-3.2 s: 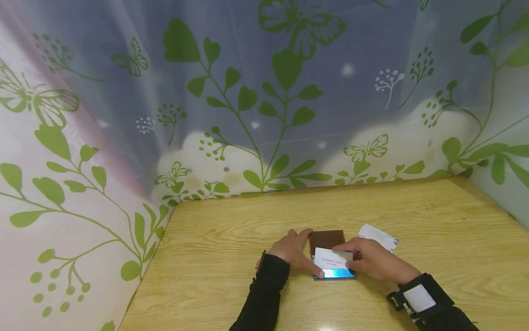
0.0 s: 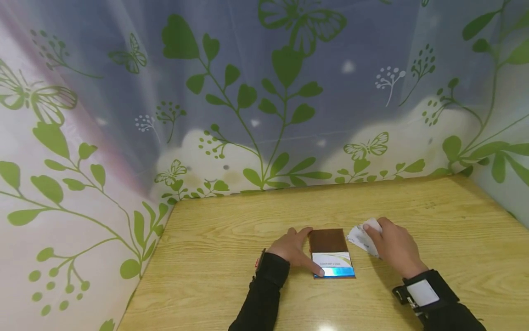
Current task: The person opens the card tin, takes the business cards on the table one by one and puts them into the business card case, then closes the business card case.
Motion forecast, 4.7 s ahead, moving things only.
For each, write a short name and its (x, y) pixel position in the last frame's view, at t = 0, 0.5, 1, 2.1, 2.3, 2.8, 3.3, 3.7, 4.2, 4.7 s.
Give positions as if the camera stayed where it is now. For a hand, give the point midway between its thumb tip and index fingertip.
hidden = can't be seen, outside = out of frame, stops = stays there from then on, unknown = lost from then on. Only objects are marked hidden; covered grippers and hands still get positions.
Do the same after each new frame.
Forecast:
white printed business card: (369, 231) (364, 225) (344, 226) (332, 243) (331, 247) (332, 255) (332, 257) stops
right hand: (365, 226) (361, 221) (349, 225) (338, 238) (338, 242) (337, 248) (337, 250) stops

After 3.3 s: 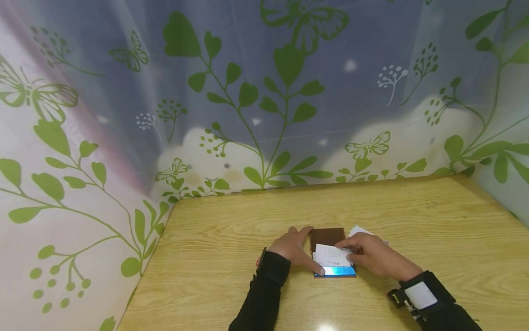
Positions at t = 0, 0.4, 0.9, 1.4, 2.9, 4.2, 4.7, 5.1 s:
white printed business card: (362, 233) (362, 233) (362, 233) (362, 233) (362, 227) (338, 235) (335, 245) (335, 250)
right hand: (337, 249) (337, 249) (337, 251) (335, 252) (358, 231) (340, 231) (337, 241) (337, 247)

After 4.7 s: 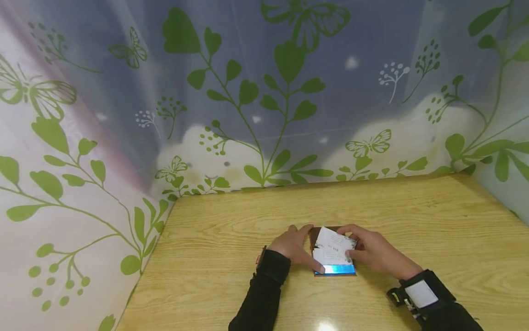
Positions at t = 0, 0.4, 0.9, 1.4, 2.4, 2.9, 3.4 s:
white printed business card: (335, 244) (335, 249) (334, 252) (333, 255) stops

